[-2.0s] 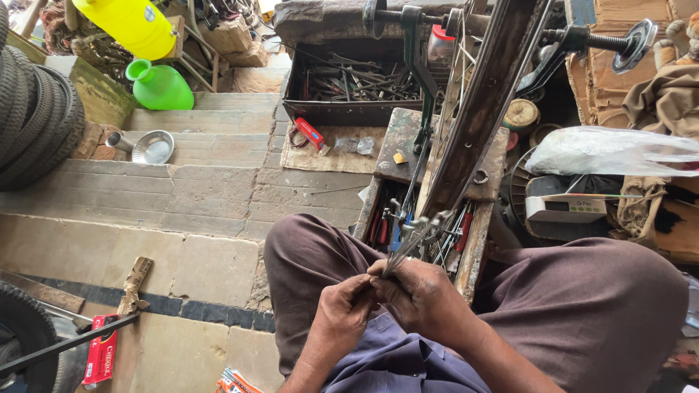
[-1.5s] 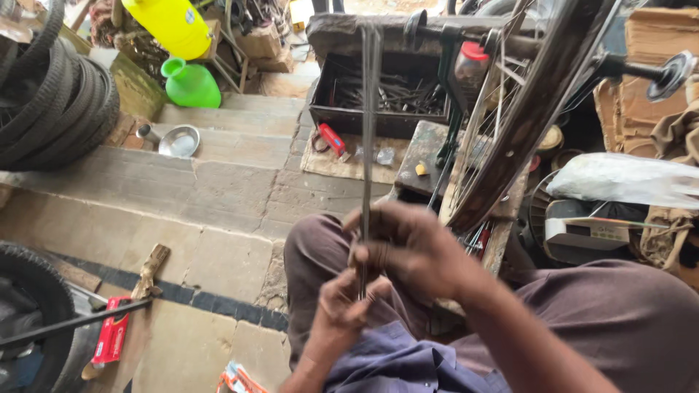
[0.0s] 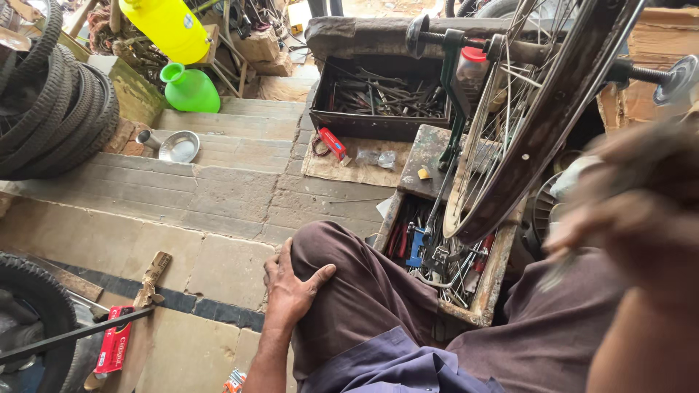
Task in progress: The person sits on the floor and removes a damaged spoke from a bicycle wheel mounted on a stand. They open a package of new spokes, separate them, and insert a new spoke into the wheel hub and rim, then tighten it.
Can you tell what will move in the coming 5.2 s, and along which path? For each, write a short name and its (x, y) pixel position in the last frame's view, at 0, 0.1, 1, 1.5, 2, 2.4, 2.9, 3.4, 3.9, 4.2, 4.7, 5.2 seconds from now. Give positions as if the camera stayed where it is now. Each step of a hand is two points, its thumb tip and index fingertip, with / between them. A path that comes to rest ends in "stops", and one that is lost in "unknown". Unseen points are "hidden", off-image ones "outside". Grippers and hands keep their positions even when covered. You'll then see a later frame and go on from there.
bundle of metal spokes: (625, 196) (669, 170) (662, 154) (646, 153) (641, 156) (643, 157) (631, 159) stops
left hand: (336, 269)/(285, 238) (334, 268)/(286, 239) (329, 267)/(279, 232) (330, 270)/(277, 241) (337, 269)/(283, 242) (336, 269)/(288, 239) (230, 184)/(202, 168) (337, 238)/(311, 219) (330, 241)/(279, 227) (321, 253)/(273, 244) (322, 254)/(278, 243) (326, 253)/(292, 234)
right hand: (609, 190)/(583, 174) (668, 150)/(647, 151) (624, 152)/(630, 146) (607, 154)/(613, 151) (602, 156)/(609, 152) (601, 157)/(607, 152) (594, 158)/(600, 155) (590, 158)/(594, 155) (589, 158)/(593, 155) (587, 158)/(591, 155) stops

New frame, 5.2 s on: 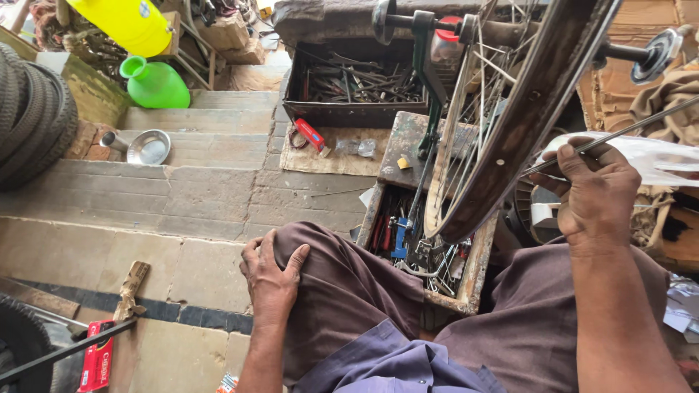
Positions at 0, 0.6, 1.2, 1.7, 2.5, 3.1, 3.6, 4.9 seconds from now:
left hand: (307, 249)/(270, 231) (298, 247)/(261, 230) (306, 247)/(276, 228) (302, 246)/(293, 233) stops
right hand: (564, 144)/(569, 141) (571, 142)/(577, 138) (567, 145)/(572, 141) (565, 145)/(569, 142) (565, 146)/(567, 143) (566, 147)/(568, 144) (567, 148)/(568, 147) (580, 148)/(586, 144)

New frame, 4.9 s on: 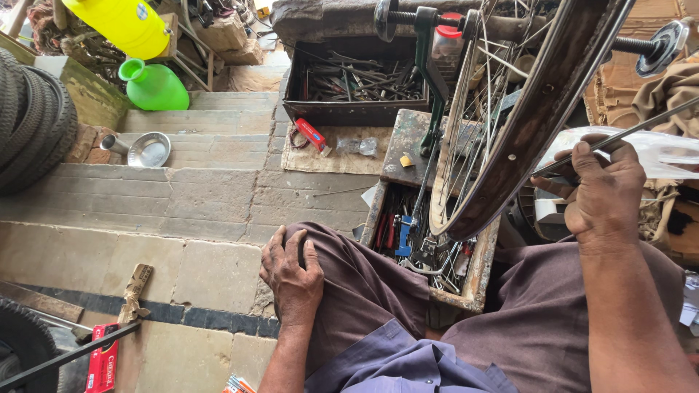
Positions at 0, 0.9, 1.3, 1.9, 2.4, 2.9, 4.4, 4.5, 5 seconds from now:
bundle of metal spokes: (619, 135) (617, 133) (620, 131) (603, 133) (529, 175) (489, 163) hidden (500, 174) (500, 174)
single thin metal spoke: hidden hidden hidden hidden hidden hidden hidden (553, 112) (606, 107)
left hand: (310, 247)/(301, 234) (322, 243)/(280, 218) (321, 245)/(280, 220) (316, 242)/(275, 219) (314, 242)/(272, 222) (307, 239)/(267, 219) (313, 238)/(270, 220) (313, 240)/(271, 221) (288, 244)/(247, 232)
right hand: (580, 142)/(586, 138) (577, 141)/(583, 136) (577, 141)/(584, 135) (564, 138)/(570, 135) (520, 166)/(518, 163) (489, 192)/(499, 183) (521, 135)/(526, 125) (545, 118)/(553, 108) (675, 91)/(662, 96)

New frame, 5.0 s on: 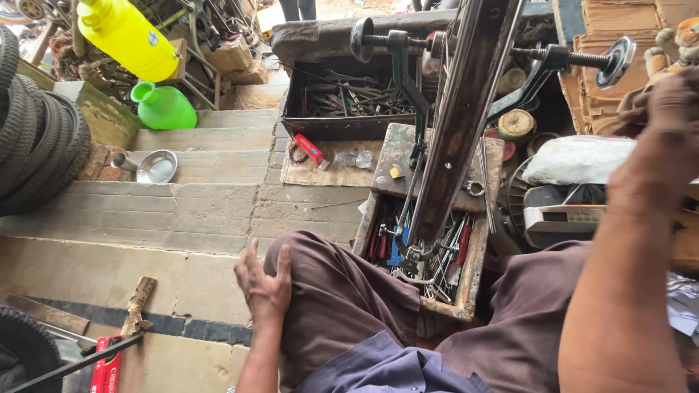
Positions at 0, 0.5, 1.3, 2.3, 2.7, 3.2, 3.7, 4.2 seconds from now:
single thin metal spoke: (600, 111) (666, 102) hidden hidden hidden (634, 110) (637, 98) (637, 107)
left hand: (291, 249)/(254, 239) (313, 274)/(262, 252) (312, 277)/(259, 250) (270, 303)/(261, 308) (316, 267)/(301, 269) (332, 264)/(317, 267) (333, 287)/(328, 288) (319, 278)/(312, 282)
right hand: (664, 93)/(652, 99) (683, 88)/(677, 90) (634, 69)/(639, 70) (652, 67)/(653, 68) (650, 82)/(657, 83) (644, 91)/(650, 89) (636, 93)/(642, 94) (642, 91)/(648, 92)

